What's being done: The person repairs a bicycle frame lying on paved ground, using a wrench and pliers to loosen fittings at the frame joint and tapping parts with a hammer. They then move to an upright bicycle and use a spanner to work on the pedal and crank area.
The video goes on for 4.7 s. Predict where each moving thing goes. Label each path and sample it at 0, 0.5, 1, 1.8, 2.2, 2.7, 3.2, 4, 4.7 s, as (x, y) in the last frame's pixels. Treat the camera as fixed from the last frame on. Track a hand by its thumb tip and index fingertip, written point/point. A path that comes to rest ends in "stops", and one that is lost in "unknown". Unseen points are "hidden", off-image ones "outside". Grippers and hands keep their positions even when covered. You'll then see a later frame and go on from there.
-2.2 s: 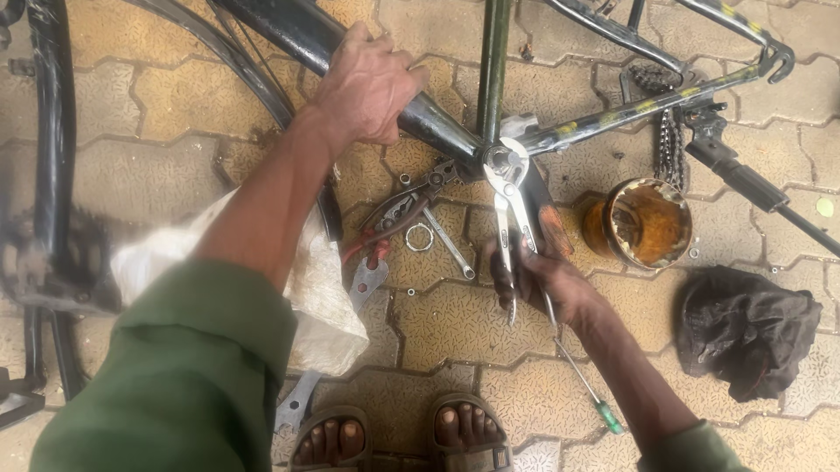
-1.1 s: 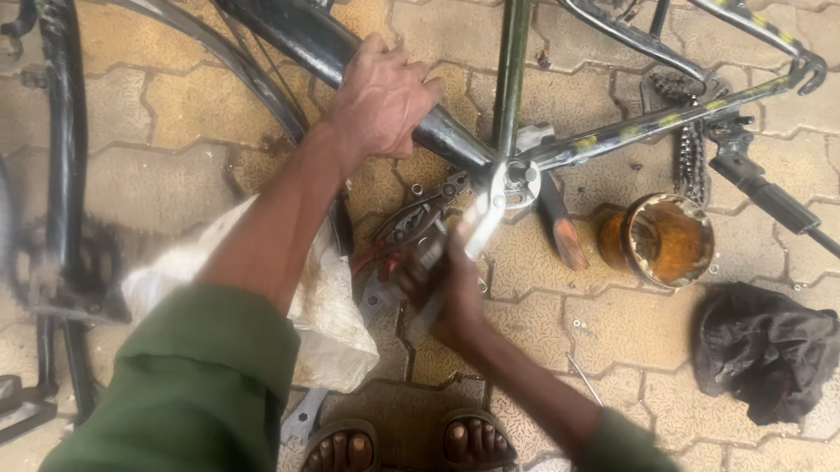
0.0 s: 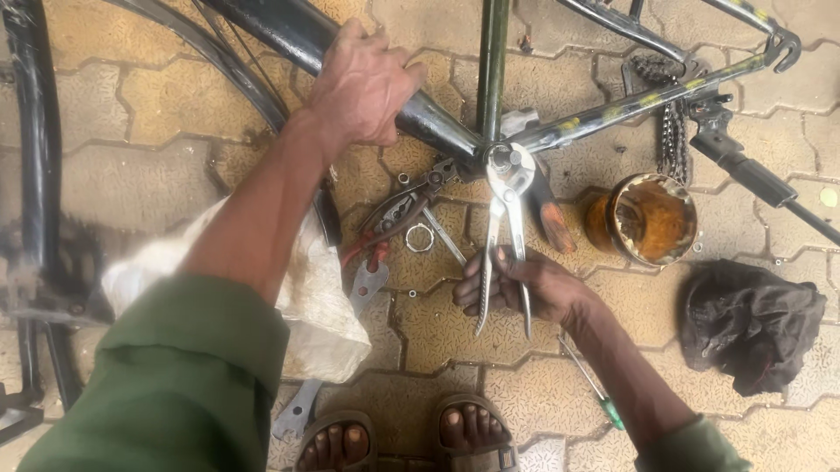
silver slip-joint pliers: (507, 210) (462, 200) (504, 204) (504, 204) (446, 200) (500, 201) (485, 207) (462, 201) (477, 204)
right hand: (491, 262)/(468, 271) (405, 193)/(395, 206) (501, 232)/(475, 275) (509, 229)/(484, 278) (438, 197)/(385, 213) (490, 220)/(466, 269) (475, 219)/(431, 256) (412, 206)/(407, 229) (420, 235)/(445, 258)

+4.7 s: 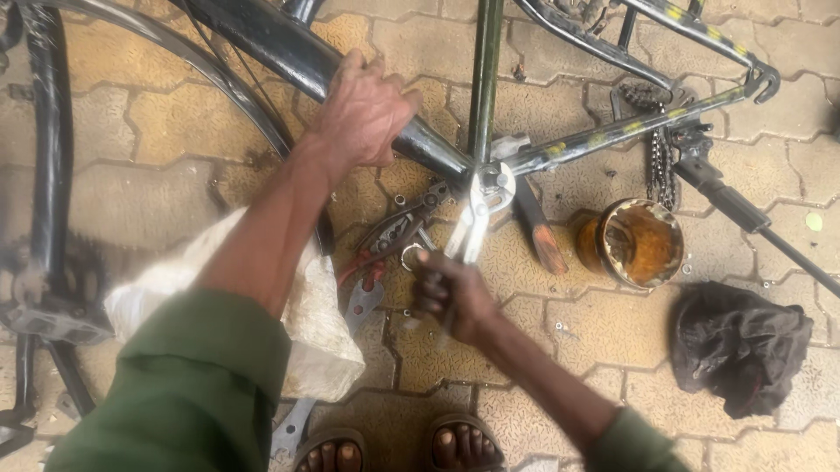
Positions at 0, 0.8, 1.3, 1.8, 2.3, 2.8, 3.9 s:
silver slip-joint pliers: (472, 224) (496, 215) (507, 220) (500, 215) (495, 212) (491, 213) (486, 216)
left hand: (377, 146)/(390, 107) (464, 195)/(451, 197) (497, 202)/(505, 231) (526, 207)/(520, 226) (525, 219)/(524, 233) (516, 224)/(515, 235) (527, 217)/(513, 236)
right hand: (416, 254)/(441, 277) (482, 254)/(477, 271) (523, 277)/(490, 279) (495, 306)/(493, 299) (487, 307)/(491, 304) (468, 304)/(477, 301) (463, 303)/(452, 298)

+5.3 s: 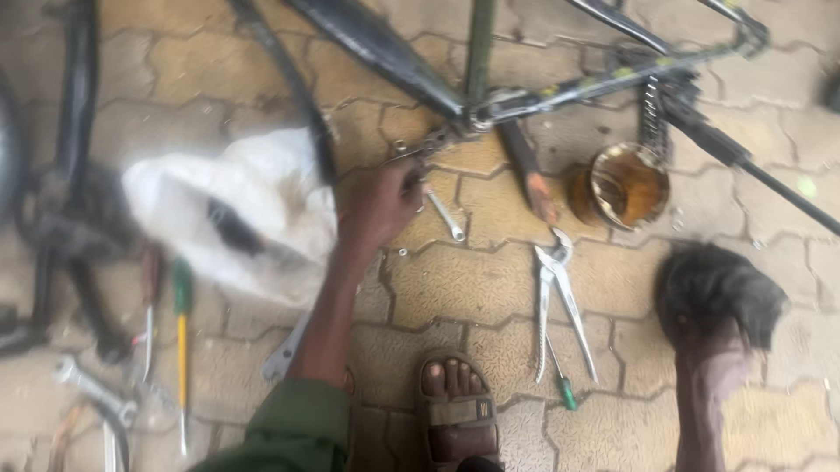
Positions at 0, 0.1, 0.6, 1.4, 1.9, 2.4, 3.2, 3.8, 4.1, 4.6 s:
black rag: (721, 292) (718, 292) (720, 297) (649, 282) (636, 279) (568, 295) stops
white plastic bag: (239, 212) (239, 212) (239, 212) (239, 212) (239, 212) (239, 212) (256, 189) (264, 173) (227, 172) outside
left hand: (424, 185)/(422, 168) (437, 179)/(435, 169) (362, 142)/(361, 118) (499, 221)/(494, 205) (438, 181)/(448, 165) (74, 269)/(109, 273) (252, 201)/(208, 186) (311, 215)/(265, 153) (239, 192)/(211, 170) outside
right hand: (683, 316)/(705, 334) (673, 314)/(720, 324) (792, 314)/(821, 327) (746, 305)/(739, 270) (653, 289)/(670, 286) (513, 242)/(519, 228) (471, 260)/(473, 255) (460, 265)/(463, 264) (465, 268)/(467, 259) (450, 261)/(450, 251)

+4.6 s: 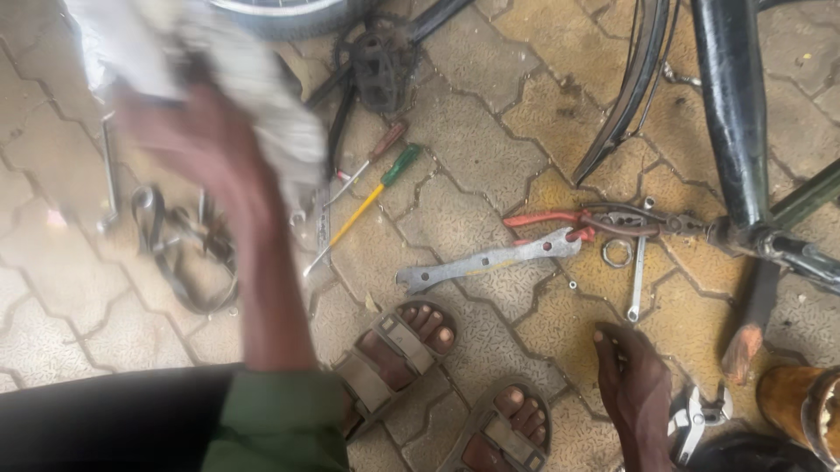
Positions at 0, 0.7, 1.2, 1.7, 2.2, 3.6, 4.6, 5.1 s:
small green-handled screwdriver: outside outside outside outside outside (794, 358) (786, 337) (773, 336)
hammer with dark handle: (752, 321) (752, 321) (752, 321) (752, 321) (752, 321) (752, 321) (770, 288) (747, 414)
black rag: (748, 456) (748, 456) outside outside stops
white plastic bag: (217, 79) (385, 176) stops
left hand: (183, 49)/(149, 54) (321, 84)/(273, 76) (589, 237)/(584, 227) (572, 258)/(582, 234) outside (771, 374)/(764, 374) (799, 382)/(795, 371) (769, 378)/(739, 366)
right hand: (599, 338)/(602, 328) (643, 356)/(643, 349) outside outside outside (718, 395)/(753, 402) (715, 321)/(728, 321) (692, 408)/(710, 402)

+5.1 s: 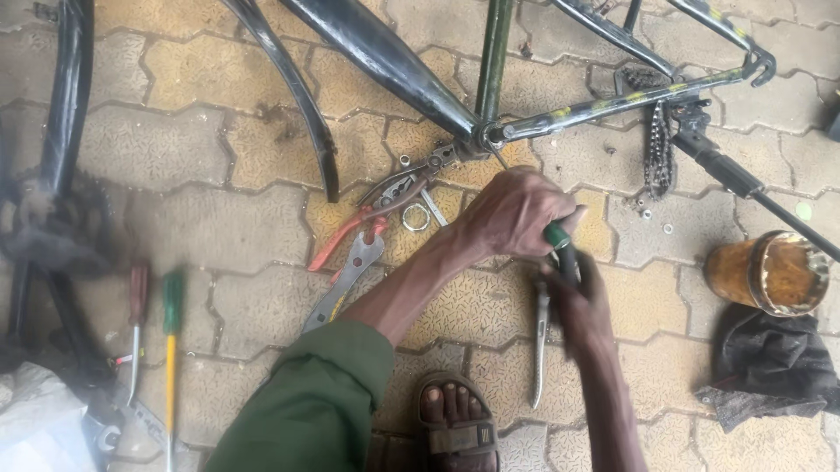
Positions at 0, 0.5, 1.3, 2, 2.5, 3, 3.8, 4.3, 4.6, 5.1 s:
small green-handled screwdriver: (532, 203) (527, 209) (527, 199) (512, 199) (501, 197) (498, 196) (425, 89) (609, 97) (594, 102) (593, 94)
hammer with dark handle: (567, 262) (622, 337) (617, 346) (577, 345) (537, 340) (544, 331) (560, 347) (590, 319) (592, 313) (584, 311)
left hand: (564, 222)/(544, 228) (560, 207)/(533, 228) (554, 201)/(533, 223) (540, 211)/(525, 226) (532, 238)/(502, 228) (534, 221)/(499, 225) (425, 43)/(426, 62) (649, 91)/(653, 65) (621, 104)/(630, 72) (632, 83)/(610, 94)
right hand: (551, 273)/(561, 256) (576, 332)/(590, 327) (561, 312)/(569, 315) (525, 306)/(527, 292) (530, 291)/(533, 286) (521, 293)/(529, 287) (526, 313)/(534, 325) (547, 311)/(549, 320) (554, 315)/(563, 308) (547, 312)/(554, 306)

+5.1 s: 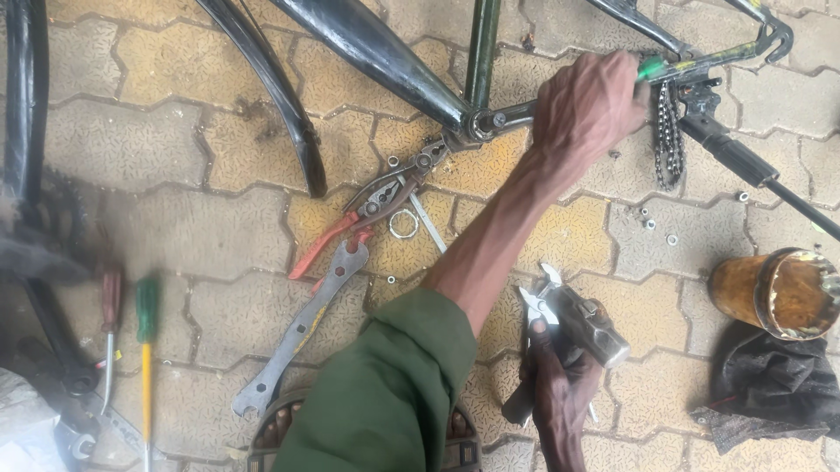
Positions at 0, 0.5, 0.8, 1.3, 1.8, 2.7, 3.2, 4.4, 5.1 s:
small green-handled screwdriver: (597, 88) (597, 92) (597, 82) (589, 83) (587, 89) (585, 98) (579, 85) (572, 107) (567, 117)
hammer with dark handle: (575, 336) (568, 336) (565, 332) (547, 324) (733, 161) (800, 67) outside (722, 107) (741, 208)
left hand: (640, 78)/(615, 90) (639, 80)/(618, 85) (645, 67)/(620, 76) (643, 66)/(618, 80) (635, 63)/(611, 81) (623, 85)/(609, 89) (625, 69)/(604, 88) (607, 104)/(592, 111) (600, 117)/(590, 121)
right hand: (539, 323)/(548, 315) (537, 325)/(548, 319) (531, 325)/(549, 308) (524, 335)/(558, 304) (684, 204)/(714, 187) (785, 73)/(778, 91) (787, 61)/(797, 57) (719, 136)/(720, 133) (796, 133)/(791, 158)

